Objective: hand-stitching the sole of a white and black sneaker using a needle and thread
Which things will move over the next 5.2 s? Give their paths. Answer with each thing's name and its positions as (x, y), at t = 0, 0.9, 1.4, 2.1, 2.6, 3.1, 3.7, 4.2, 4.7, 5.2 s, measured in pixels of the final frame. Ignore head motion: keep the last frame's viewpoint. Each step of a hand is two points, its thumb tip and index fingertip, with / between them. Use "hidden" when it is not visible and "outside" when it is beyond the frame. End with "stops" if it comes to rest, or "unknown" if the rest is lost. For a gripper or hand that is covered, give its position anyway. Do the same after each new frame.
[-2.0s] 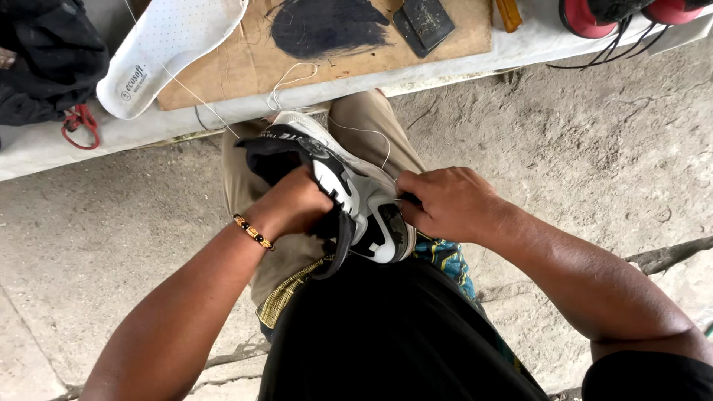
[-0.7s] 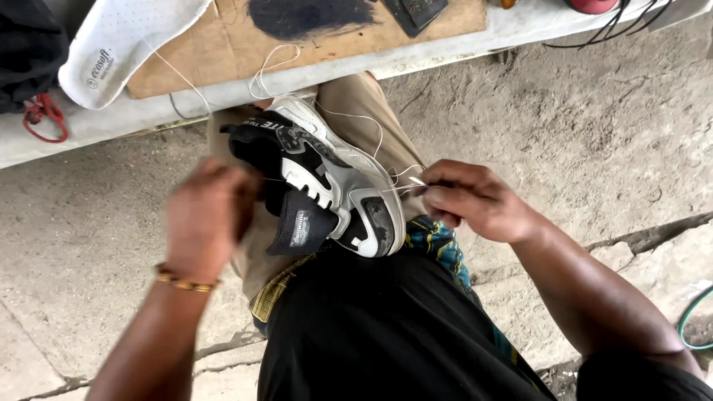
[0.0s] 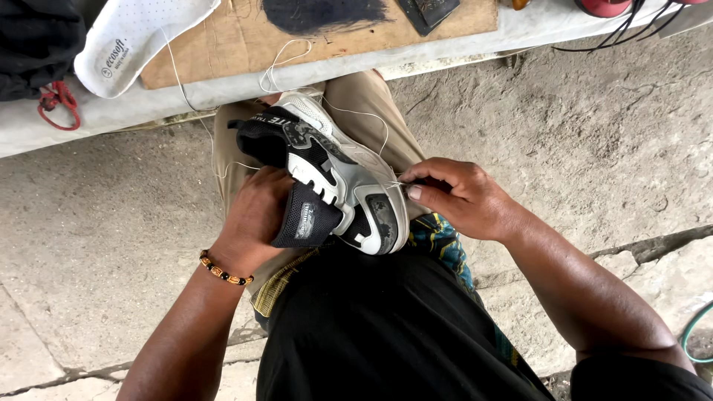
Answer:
white and black sneaker: (328, 174) (327, 176) (328, 175) (329, 174) (329, 175) (329, 174) (328, 175) (329, 175) (304, 153) (304, 153)
stitching awl with black and red handle: (423, 183) (428, 191) (430, 194) (432, 196) (431, 194) (424, 187) (425, 190) (495, 200) (686, 212) (465, 151)
white thread: (392, 182) (397, 176) (399, 177) (401, 176) (400, 176) (400, 175) (403, 175) (442, 173) (640, 133) (407, 130)
left hand: (316, 222)/(303, 205) (317, 224)/(297, 209) (314, 216)/(297, 212) (299, 202)/(293, 209) (303, 197)/(294, 204) (298, 195)/(288, 204) (300, 196)/(291, 203) (293, 183)/(283, 200) (445, 173)/(434, 185) (346, 131)/(352, 98)
right hand: (411, 186)/(401, 178) (417, 194)/(412, 184) (420, 199)/(415, 190) (420, 200)/(411, 188) (423, 198)/(416, 183) (414, 189)/(405, 179) (424, 190)/(416, 183) (502, 187)/(467, 176) outside/(699, 160) (447, 161)/(431, 160)

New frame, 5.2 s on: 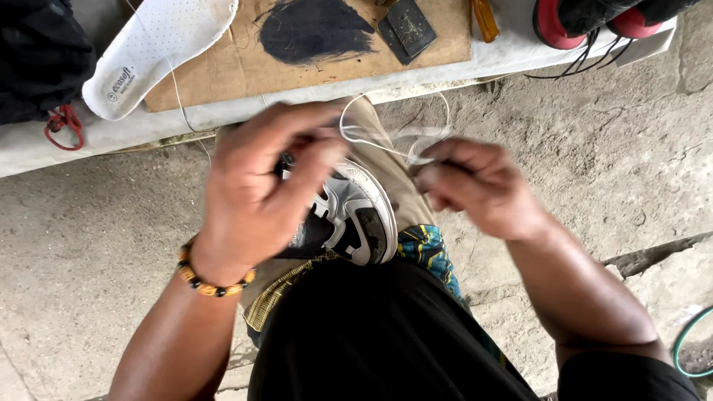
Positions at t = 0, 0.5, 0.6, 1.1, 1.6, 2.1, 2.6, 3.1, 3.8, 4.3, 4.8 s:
white and black sneaker: (343, 200) (322, 190) (322, 190) (321, 190) (322, 189) (322, 191) (323, 190) (324, 188) (321, 189) (310, 185) (308, 185)
stitching awl with black and red handle: (443, 164) (469, 152) (474, 150) (412, 185) (409, 191) (439, 218) (407, 207) (402, 209) (417, 213) (430, 218) (404, 216)
white thread: (390, 145) (414, 163) (454, 126) (388, 158) (384, 152) (407, 192) (400, 160) (402, 160) (394, 161) stops
left hand: (335, 143)/(340, 115) (298, 204)/(296, 202) (293, 199)/(288, 212) (292, 196)/(290, 194) (268, 182)/(257, 174) (263, 202)/(254, 210) (287, 218)/(288, 200) (252, 182)/(216, 199) (334, 205)/(343, 200) (340, 231)/(347, 210) (341, 225)/(335, 221)
right hand: (427, 173)/(413, 172) (543, 113)/(599, 20) (444, 149)/(438, 119) (402, 188)/(398, 195) (397, 194)/(378, 169) (436, 199)/(437, 219) (373, 215)/(407, 199) (375, 214)/(401, 206) (387, 214)/(392, 191) (423, 222)/(422, 213) (396, 216)/(381, 202)

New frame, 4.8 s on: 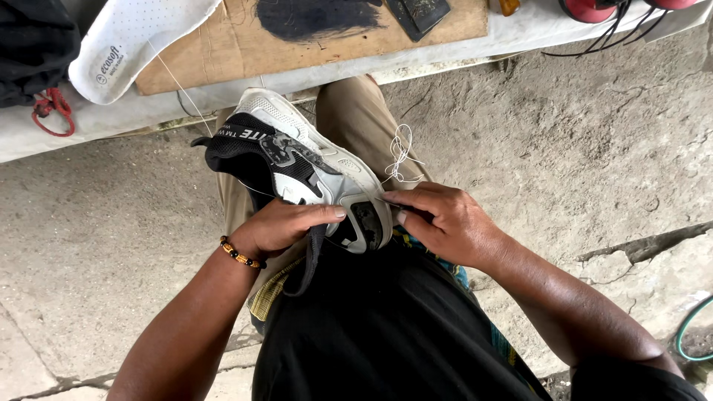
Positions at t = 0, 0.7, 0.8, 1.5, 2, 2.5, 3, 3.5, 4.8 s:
white and black sneaker: (310, 174) (310, 174) (310, 174) (307, 173) (316, 177) (330, 179) (330, 179) (327, 179) (323, 182)
stitching awl with black and red handle: (410, 208) (412, 208) (412, 209) (390, 203) (395, 192) (416, 184) (414, 191) (406, 191) (462, 190)
white thread: (401, 156) (401, 156) (401, 156) (401, 156) (401, 156) (274, 185) (287, 201) (400, 148) (405, 162)
left hand: (344, 217)/(337, 211) (340, 219)/(338, 202) (345, 219)/(342, 208) (349, 221)/(351, 203) (345, 226)/(349, 222) (234, 192)/(227, 193) (253, 216)/(253, 208) (304, 204)/(280, 196) (323, 215)/(305, 221)
right hand: (401, 209)/(386, 193) (404, 206)/(386, 196) (407, 205)/(386, 196) (390, 207)/(386, 208) (394, 200)/(381, 200) (406, 192)/(399, 182) (404, 197)/(400, 184) (397, 201)/(401, 186) (463, 190)/(443, 193)

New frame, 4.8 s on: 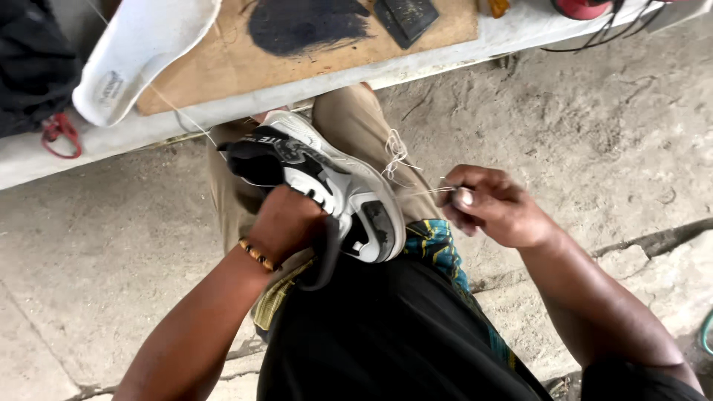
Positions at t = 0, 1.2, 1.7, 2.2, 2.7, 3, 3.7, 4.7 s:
stitching awl with black and red handle: (459, 194) (427, 198) stops
left hand: (325, 220)/(306, 227) (274, 203)/(259, 195) (275, 205)/(265, 194) (277, 205)/(265, 193) (279, 205)/(268, 193) (277, 206)/(267, 193) (279, 197)/(279, 190) (279, 199)/(278, 191)
right hand: (460, 194)/(440, 197) (419, 203)/(412, 192) (421, 209)/(411, 197) (418, 207)/(409, 196) (417, 208)/(409, 196) (417, 208)/(409, 197) (418, 214)/(409, 200) (417, 206)/(411, 194)

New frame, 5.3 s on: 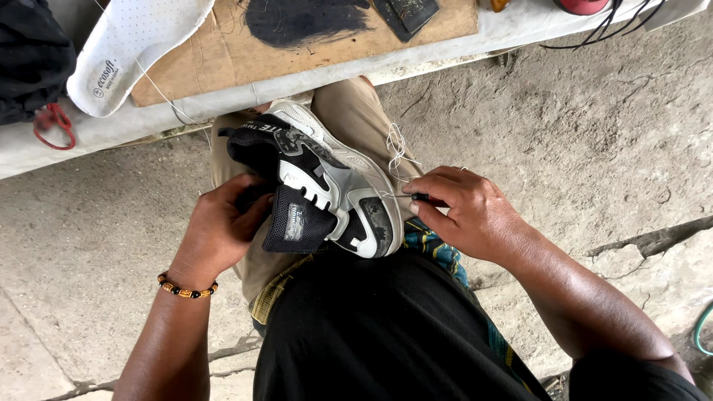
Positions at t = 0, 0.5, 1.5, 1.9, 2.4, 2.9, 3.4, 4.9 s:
white and black sneaker: (323, 180) (323, 180) (310, 193) stops
stitching awl with black and red handle: (420, 196) (514, 202) (568, 205) (448, 178) (417, 197) (419, 192) (430, 171) (395, 216)
white thread: (398, 158) (439, 185) (480, 165) (397, 153) (385, 178) (386, 183) (376, 203) (333, 195)
left hand: (273, 198)/(273, 189) (272, 195)/(271, 194) (365, 159)/(354, 176) (369, 169)/(373, 171) (338, 161)/(347, 158) (357, 178)/(366, 176) (348, 238)/(349, 250) (307, 227)/(315, 223)
right hand: (412, 201)/(406, 189) (526, 205)/(489, 186) (593, 205)/(575, 163) (412, 190)/(403, 160) (385, 205)/(388, 206) (376, 203)/(394, 167) (400, 165)/(404, 162) (359, 226)/(344, 201)

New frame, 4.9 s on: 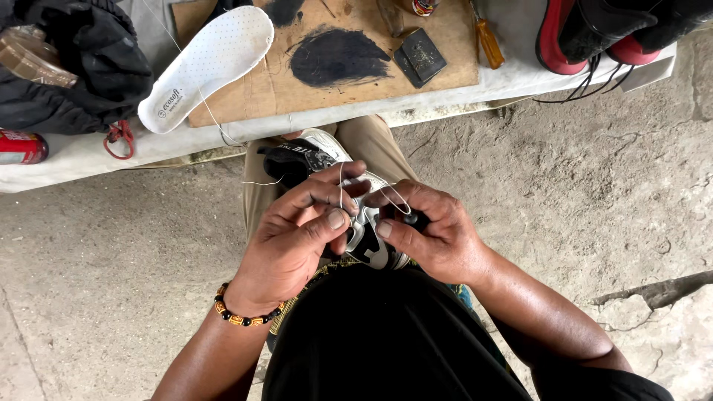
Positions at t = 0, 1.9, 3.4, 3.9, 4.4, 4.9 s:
stitching awl with black and red handle: (411, 218) hidden (433, 210) (426, 212) stops
white thread: (362, 195) (529, 129) (452, 195) (444, 198) (443, 192) (438, 198)
left hand: (342, 216)/(349, 213) (276, 166)/(279, 157) (303, 193)/(288, 197) (296, 188)/(284, 192) (295, 194)/(302, 199) (303, 202)/(276, 201)
right hand: (381, 225)/(369, 204) (698, 148)/(675, 87) (398, 217)/(414, 191) (403, 214)/(424, 222) (394, 213)/(416, 213) (393, 222)/(422, 220)

